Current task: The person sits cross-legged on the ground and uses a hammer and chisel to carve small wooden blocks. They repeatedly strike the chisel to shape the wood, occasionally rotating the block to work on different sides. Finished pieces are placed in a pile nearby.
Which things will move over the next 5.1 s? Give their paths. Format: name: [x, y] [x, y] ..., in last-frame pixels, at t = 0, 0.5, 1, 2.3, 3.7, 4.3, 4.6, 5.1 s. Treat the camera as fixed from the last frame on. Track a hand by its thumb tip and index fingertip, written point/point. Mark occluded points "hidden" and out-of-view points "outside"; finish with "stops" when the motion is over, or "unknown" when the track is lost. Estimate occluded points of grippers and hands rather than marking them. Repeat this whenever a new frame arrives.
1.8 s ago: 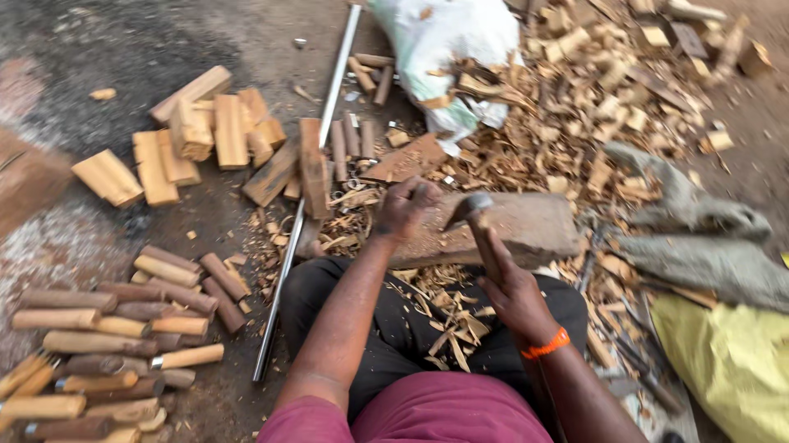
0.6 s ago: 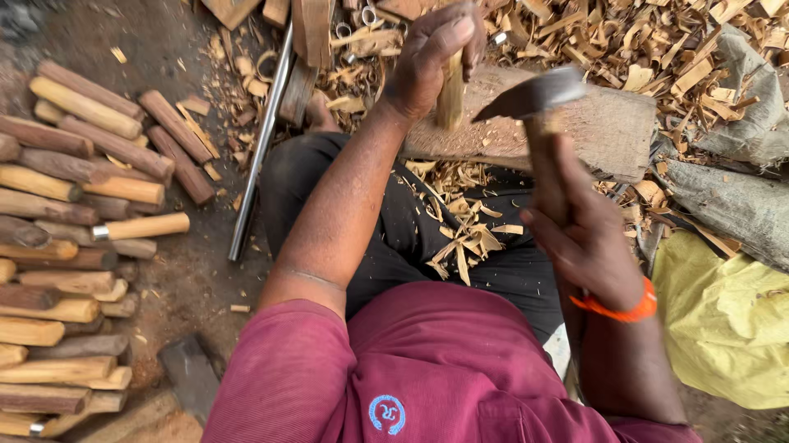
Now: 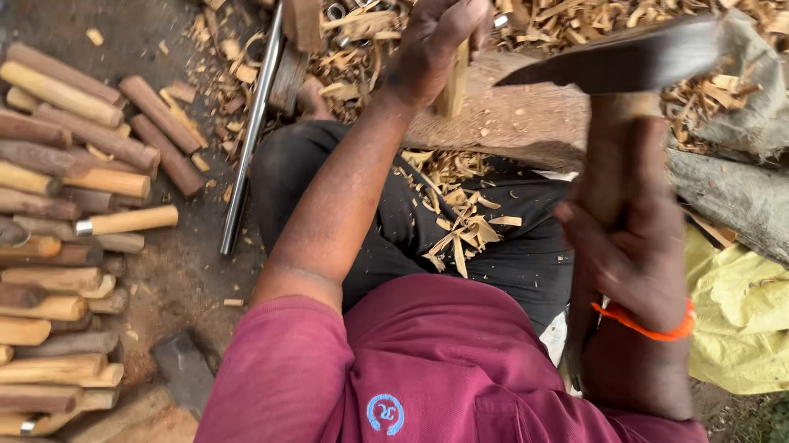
adze with wooden handle: [613, 166] [588, 164] [580, 147] [502, 151] [589, 171] [581, 169] [576, 157] outside
pale carved wooden handle piece: [454, 74] [448, 61] [450, 63] [433, 60] [426, 73] [428, 28] [428, 36] [429, 101]
left hand: [474, 12]/[477, 36] outside/[472, 24] [466, 6]/[469, 29] outside/[449, 32] outside/[452, 38] outside outside [418, 139]/[404, 105]
right hand: [551, 224]/[629, 141] [549, 216]/[603, 134] [543, 199]/[593, 111] [488, 184]/[518, 96] [543, 210]/[612, 125] [565, 155]/[607, 108] [560, 154]/[591, 130] [551, 389]/[610, 362]

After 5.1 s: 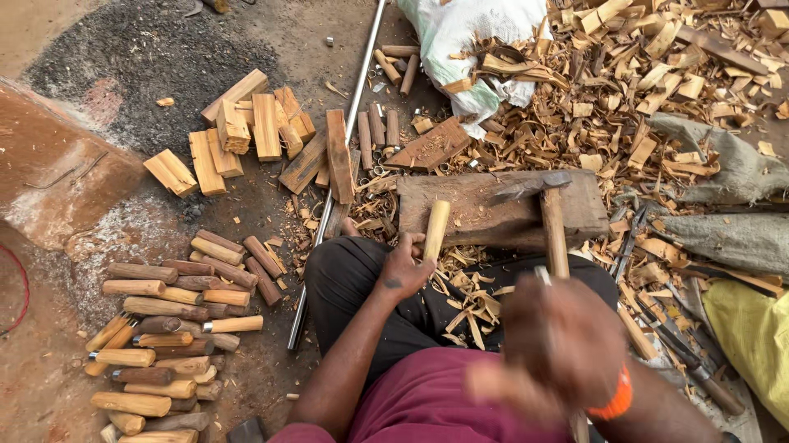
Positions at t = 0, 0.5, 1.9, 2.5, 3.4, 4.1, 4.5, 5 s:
adze with wooden handle: [557, 246] [557, 246] [566, 255] [544, 238] [505, 259] [505, 258] [514, 203] [535, 203]
pale carved wooden handle piece: [435, 231] [434, 234] [405, 241] [425, 180] [437, 172] [438, 184] stops
left hand: [432, 259]/[419, 237] [433, 247]/[421, 227] [377, 214]/[416, 225] [408, 144]/[435, 154] [420, 147]/[448, 140] [449, 165]/[447, 155] [439, 163]/[452, 170] [443, 165]/[454, 174]
right hand: [483, 380]/[522, 351] [531, 390]/[548, 383] [553, 274]/[577, 238] [539, 269]/[556, 206] [508, 291]/[523, 230] [507, 285]/[523, 220] [514, 252]/[541, 165] [530, 257]/[580, 169]

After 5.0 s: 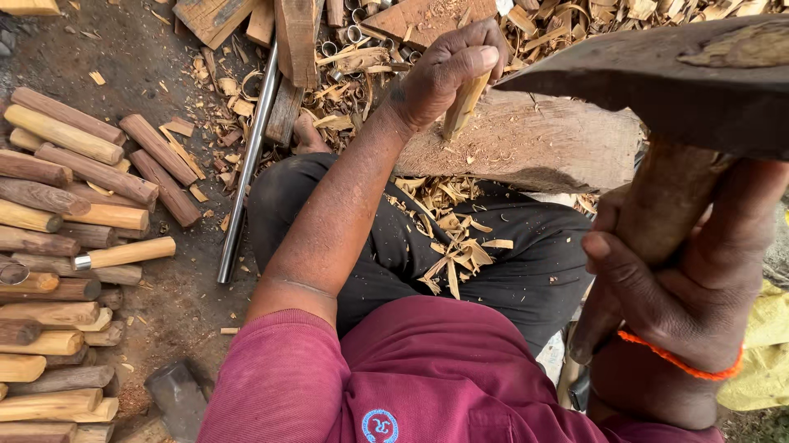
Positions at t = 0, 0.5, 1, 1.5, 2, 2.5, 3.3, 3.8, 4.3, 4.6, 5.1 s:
adze with wooden handle: [660, 203] [614, 198] [656, 196] [646, 196] [540, 187] [534, 186] [520, 163] [761, 308] [517, 159] [670, 310] [513, 174]
pale carved wooden handle piece: [466, 96] [471, 95] [474, 100] [473, 95] [457, 80] [412, 75] [414, 74] [416, 76] [415, 60] [411, 75] [416, 72]
left hand: [484, 62]/[490, 76] [493, 61]/[495, 73] [505, 67]/[501, 76] [504, 65]/[500, 62] [453, 2]/[480, 24] outside/[393, 9] outside outside outside outside outside
right hand: [596, 253]/[731, 160] [561, 237]/[666, 143] [569, 241]/[653, 151] [578, 235]/[675, 135] [521, 218]/[557, 148] [523, 230]/[556, 162] [506, 205]/[543, 140] [659, 260]/outside [507, 202]/[538, 137] [648, 247]/outside [495, 198]/[537, 124]

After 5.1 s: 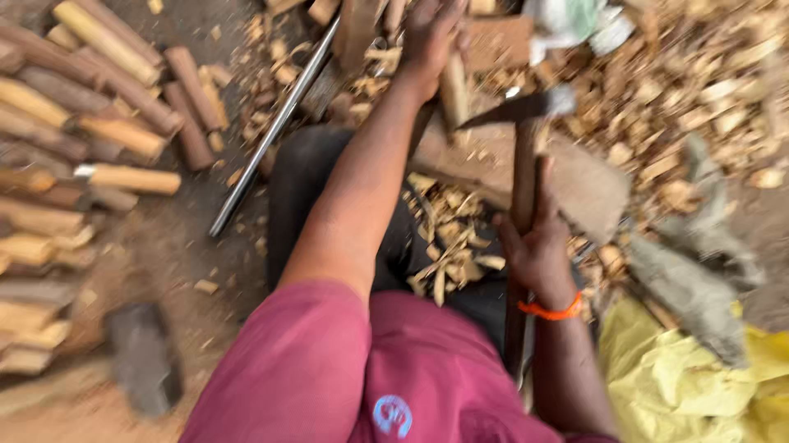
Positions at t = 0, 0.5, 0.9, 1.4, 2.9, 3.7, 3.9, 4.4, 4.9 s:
adze with wooden handle: [525, 197] [708, 373] [516, 198] [699, 367] [582, 219] [631, 238] [770, 278] [764, 274] [747, 241]
pale carved wooden handle piece: [454, 89] [450, 92] [449, 90] [450, 92] [487, 70] [546, 113] stops
left hand: outside/[450, 9] [461, 5]/[455, 18] outside/[454, 2] [461, 4]/[459, 5] [511, 26]/[508, 28] [587, 112]/[563, 69] [566, 102]/[550, 63] [566, 87]/[557, 69] [560, 90]/[554, 69]
right hand: [504, 216]/[557, 157] [669, 309]/outside [498, 215]/[547, 148] [660, 294]/outside [548, 245]/[605, 201] [586, 259]/[660, 213] [674, 300]/outside [658, 296]/[752, 283] [661, 263]/[771, 229]

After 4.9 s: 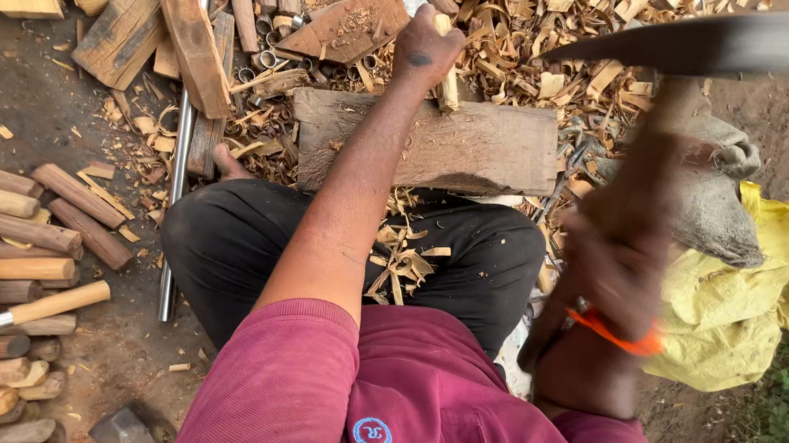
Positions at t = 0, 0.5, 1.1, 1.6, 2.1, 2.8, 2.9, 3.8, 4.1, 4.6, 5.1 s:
adze with wooden handle: [641, 166] [583, 160] [677, 169] [613, 162] [530, 158] [676, 181] [660, 179] [514, 180] [543, 216] [535, 206] [547, 187]
pale carved wooden handle piece: [446, 66] [446, 58] [438, 56] [441, 55] [437, 61] [442, 66] [442, 66] [438, 55] [438, 65] [378, 137] [253, 120]
left hand: [452, 39]/[439, 17] [481, 37]/[445, 9] [457, 33]/outside [460, 37]/[435, 5] [450, 24]/outside [456, 39]/[438, 21] [453, 45]/[443, 25] [449, 17]/outside [450, 28]/[451, 4] [367, 164]/[355, 131] [188, 173]/[230, 138]
right hand: [565, 216]/[662, 145] [531, 211]/[600, 136] [594, 229]/[700, 183] [557, 214]/[612, 162] [499, 212]/[544, 140] [584, 230]/[683, 182] [572, 219]/[682, 162] [491, 216]/[533, 152] [516, 234]/[573, 176] [508, 218]/[556, 164] [516, 195]/[541, 169]

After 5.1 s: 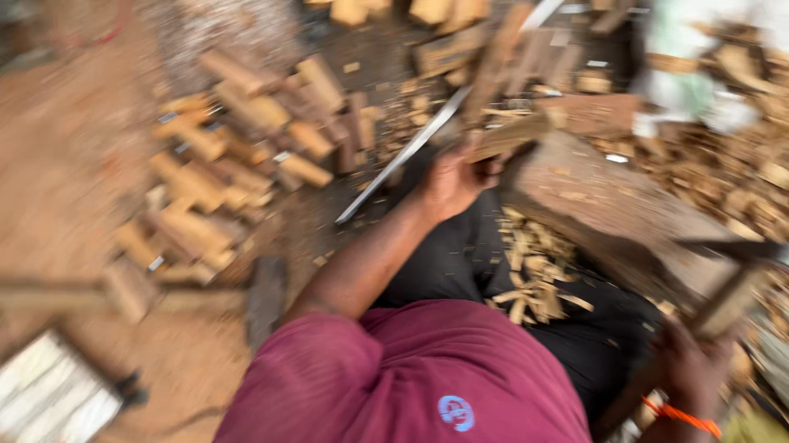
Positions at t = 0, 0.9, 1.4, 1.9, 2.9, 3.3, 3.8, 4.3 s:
adze with wooden handle: [709, 326] [717, 347] [701, 315] [694, 308] [692, 305] [688, 300] [680, 302] [663, 309]
pale carved wooden handle piece: [508, 137] [243, 155] [243, 155] [243, 155] [243, 155] [243, 155] hidden hidden
left hand: [468, 139]/[498, 135] [435, 187]/[418, 163] [605, 227]/[599, 162] [559, 277]/[584, 232] [515, 305]/[531, 303] [526, 292]/[534, 296] outside [523, 261]/[546, 251]
right hand: [669, 316]/[708, 308] [694, 316]/[699, 324] [670, 306]/[701, 298] [660, 305]/[686, 296] [657, 299]/[682, 294] [654, 296]/[687, 287] [648, 297]/[688, 282] [637, 305]/[679, 291]

